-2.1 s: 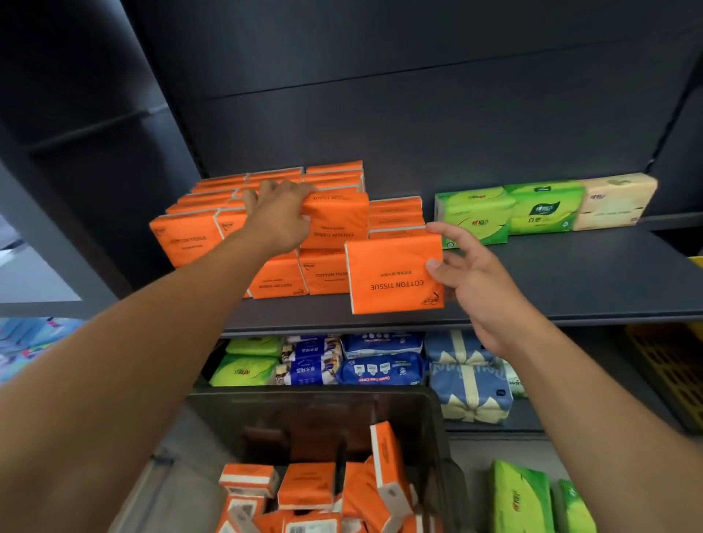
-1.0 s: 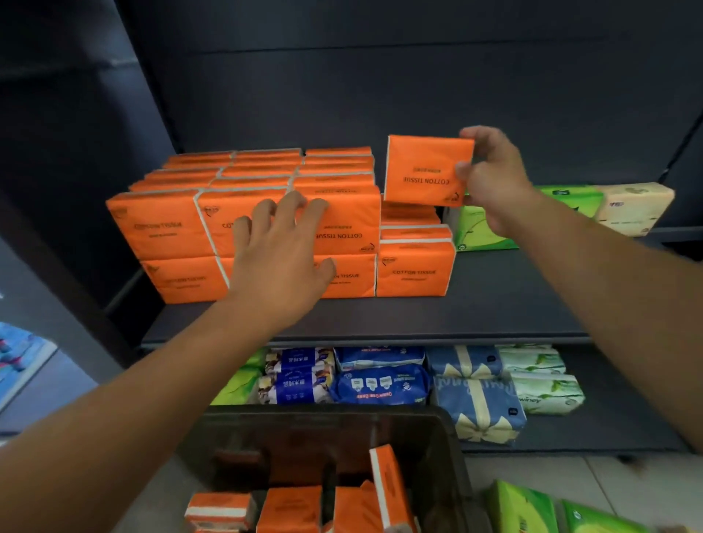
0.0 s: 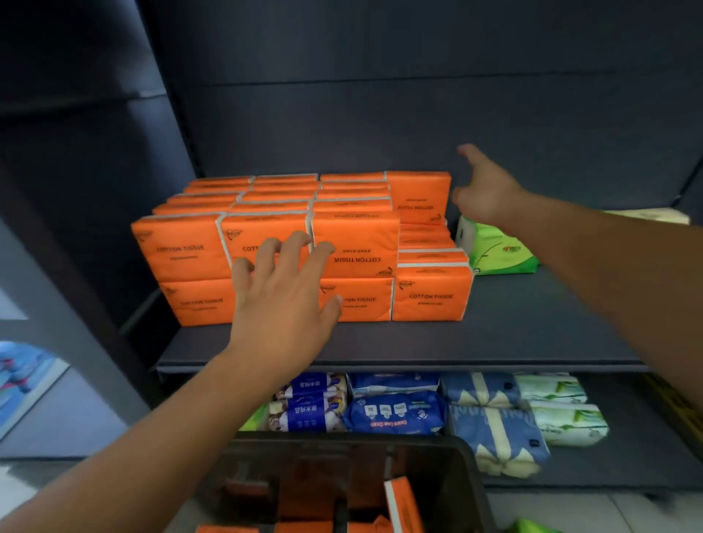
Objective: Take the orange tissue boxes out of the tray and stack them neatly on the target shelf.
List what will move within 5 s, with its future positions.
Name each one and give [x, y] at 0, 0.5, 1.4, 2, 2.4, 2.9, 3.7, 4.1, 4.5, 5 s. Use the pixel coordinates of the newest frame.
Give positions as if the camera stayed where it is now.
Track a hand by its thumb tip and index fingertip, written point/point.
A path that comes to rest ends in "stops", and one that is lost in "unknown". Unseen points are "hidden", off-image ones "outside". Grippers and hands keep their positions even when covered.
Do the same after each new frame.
orange tissue pack: [402, 507] [402, 507] [402, 507] [400, 502] [333, 523] outside outside [248, 491] [248, 365] [340, 181]
orange tissue pack: outside outside outside outside outside outside outside [384, 467] [434, 345] [439, 284]
left hand: [338, 296]/[328, 246] [286, 358]/[266, 278] outside outside/[416, 524] outside/[328, 511] outside/[255, 532] outside/[255, 518] outside/[217, 490] [201, 427]/[195, 366] [328, 196]/[312, 133]
right hand: [458, 189]/[459, 147] [482, 301]/[458, 239] outside/[430, 509] outside/[431, 498] outside/[406, 531] outside outside/[387, 518] [410, 464]/[402, 432] [479, 336]/[475, 291] [480, 266]/[481, 223]

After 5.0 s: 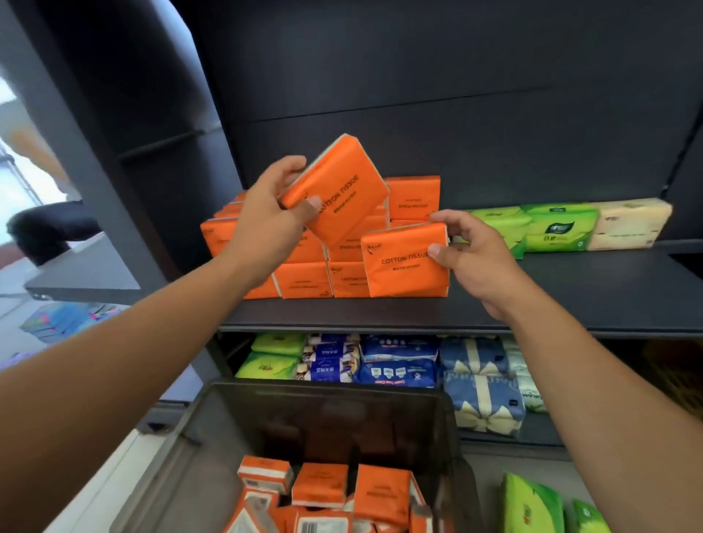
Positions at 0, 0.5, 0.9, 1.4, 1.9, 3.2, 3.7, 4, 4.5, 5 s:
orange tissue pack: [338, 189] [419, 150] [434, 176] [416, 196] [414, 187] stops
orange tissue pack: [405, 260] [428, 239] [441, 235] [444, 230] [444, 211] [414, 218] stops
left hand: [316, 201]/[306, 163] [396, 148]/[408, 127] [431, 168]/[440, 154] [404, 182]/[413, 173] [404, 187]/[408, 181] [380, 236]/[382, 200] [345, 287]/[341, 234] [319, 355]/[313, 302] [288, 471]/[281, 428] outside
right hand: [430, 246]/[429, 215] [451, 224]/[455, 195] [465, 220]/[470, 193] [472, 217]/[473, 192] [472, 202]/[475, 178] [430, 205]/[450, 180] [418, 291]/[423, 259] [420, 374]/[423, 334] [378, 446]/[377, 407] [360, 483]/[356, 460]

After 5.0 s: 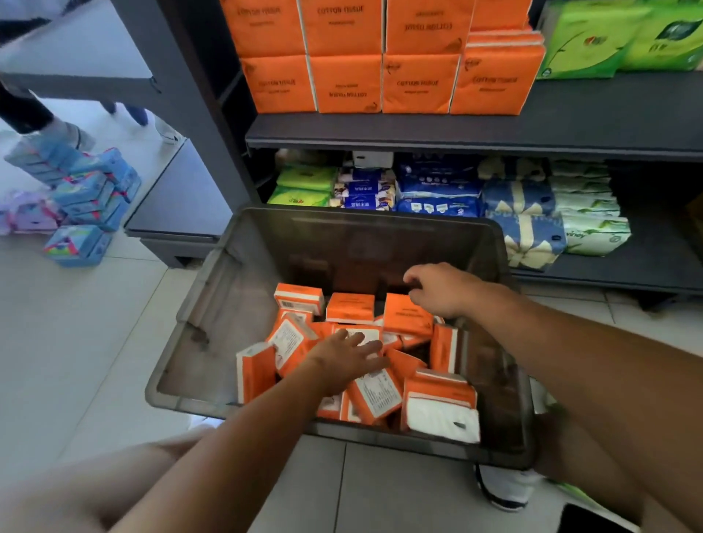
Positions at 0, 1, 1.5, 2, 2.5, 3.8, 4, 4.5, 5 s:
orange tissue pack: [360, 337] [372, 343] [346, 327] [339, 328] [339, 275] outside outside outside outside
orange tissue pack: [408, 315] [408, 315] [403, 311] [400, 318] [412, 271] [518, 58] [517, 48] [552, 60] [562, 53]
left hand: [343, 377]/[389, 354] [362, 345]/[368, 313] [339, 332]/[335, 304] [334, 329]/[330, 302] [327, 271]/[320, 256] outside outside outside outside
right hand: [409, 291]/[402, 277] [427, 299]/[422, 289] [405, 331]/[420, 294] [407, 334]/[422, 302] [421, 264]/[423, 234] [566, 29]/outside [568, 18]/outside [611, 28]/outside [625, 18]/outside

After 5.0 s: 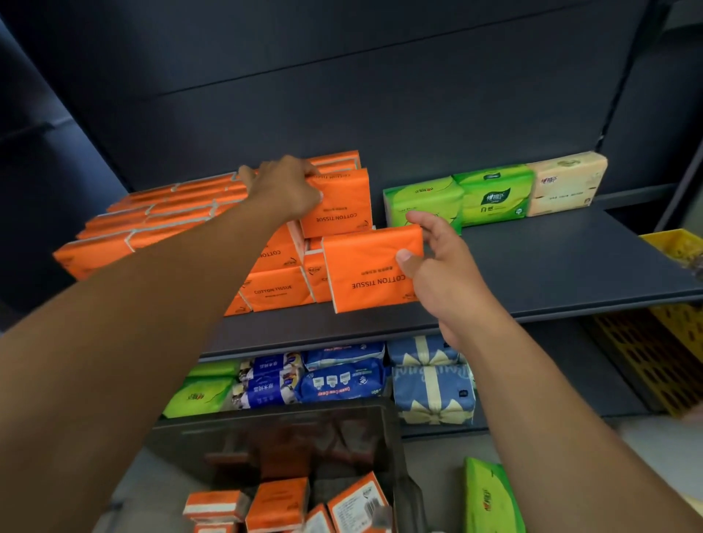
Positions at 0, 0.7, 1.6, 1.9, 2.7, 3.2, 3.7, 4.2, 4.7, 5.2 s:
orange tissue pack: [334, 203] [327, 190] stops
orange tissue pack: [373, 268] [357, 226] [336, 224] [342, 219] stops
left hand: [318, 191]/[318, 170] [284, 194]/[284, 177] [191, 235]/[185, 215] [147, 324]/[132, 282] outside outside outside outside outside outside
right hand: [405, 248]/[408, 209] [380, 219]/[382, 181] [331, 249]/[341, 194] [299, 340]/[307, 281] outside/[277, 494] outside outside/[286, 532] outside outside outside

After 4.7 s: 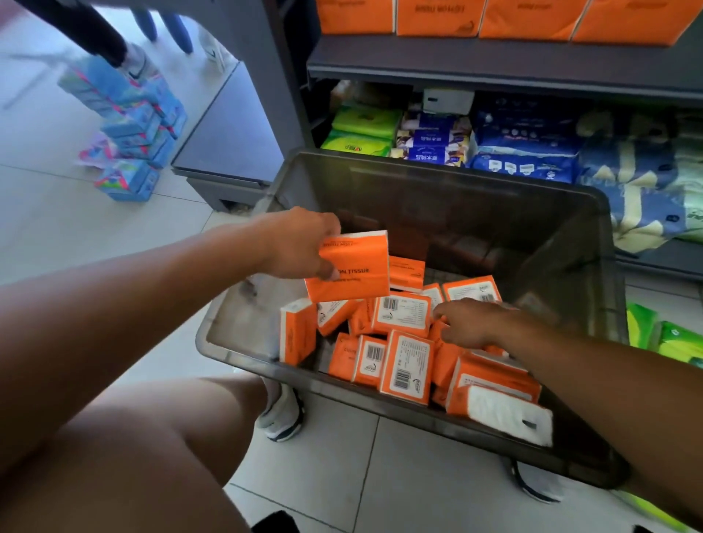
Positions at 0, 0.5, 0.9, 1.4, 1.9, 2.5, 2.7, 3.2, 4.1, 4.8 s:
orange tissue pack: [349, 266] [340, 267] [333, 268] [317, 248] [300, 208] [317, 129] [340, 75] outside outside outside
orange tissue pack: [408, 367] [403, 369] [392, 348] [415, 345] [432, 248] outside outside outside outside outside
left hand: [338, 276]/[334, 240] [336, 275]/[327, 244] [331, 276]/[324, 244] [316, 253]/[304, 219] [297, 211]/[281, 176] [309, 115]/[283, 84] [316, 68]/[299, 37] outside outside outside
right hand: [437, 333]/[429, 321] [376, 366]/[399, 355] [376, 383]/[397, 325] [407, 342]/[420, 329] [451, 233]/[449, 207] outside outside outside outside outside

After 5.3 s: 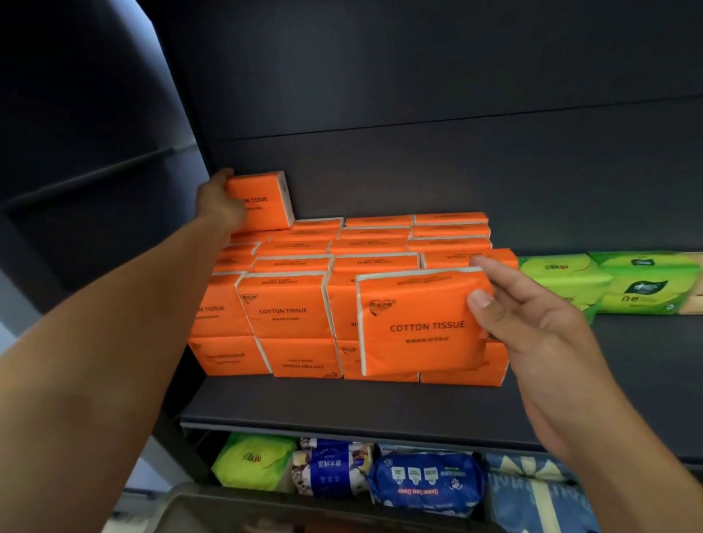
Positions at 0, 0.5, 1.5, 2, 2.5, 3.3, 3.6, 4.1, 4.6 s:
orange tissue pack: [257, 201] [252, 201] [235, 206] [235, 206] [235, 206] [235, 206] [235, 206] [235, 206] hidden
orange tissue pack: [423, 321] [395, 323] [328, 194] [311, 197] [305, 201] [305, 201] [305, 201] [305, 201] hidden
left hand: [226, 205]/[228, 170] [221, 210]/[208, 165] [238, 242]/[239, 223] [248, 242]/[253, 236] [199, 250]/[208, 236] outside outside outside outside
right hand: [479, 300]/[472, 255] [444, 304]/[444, 259] [345, 167]/[355, 150] [325, 177]/[341, 159] [303, 232]/[306, 194] outside outside outside outside

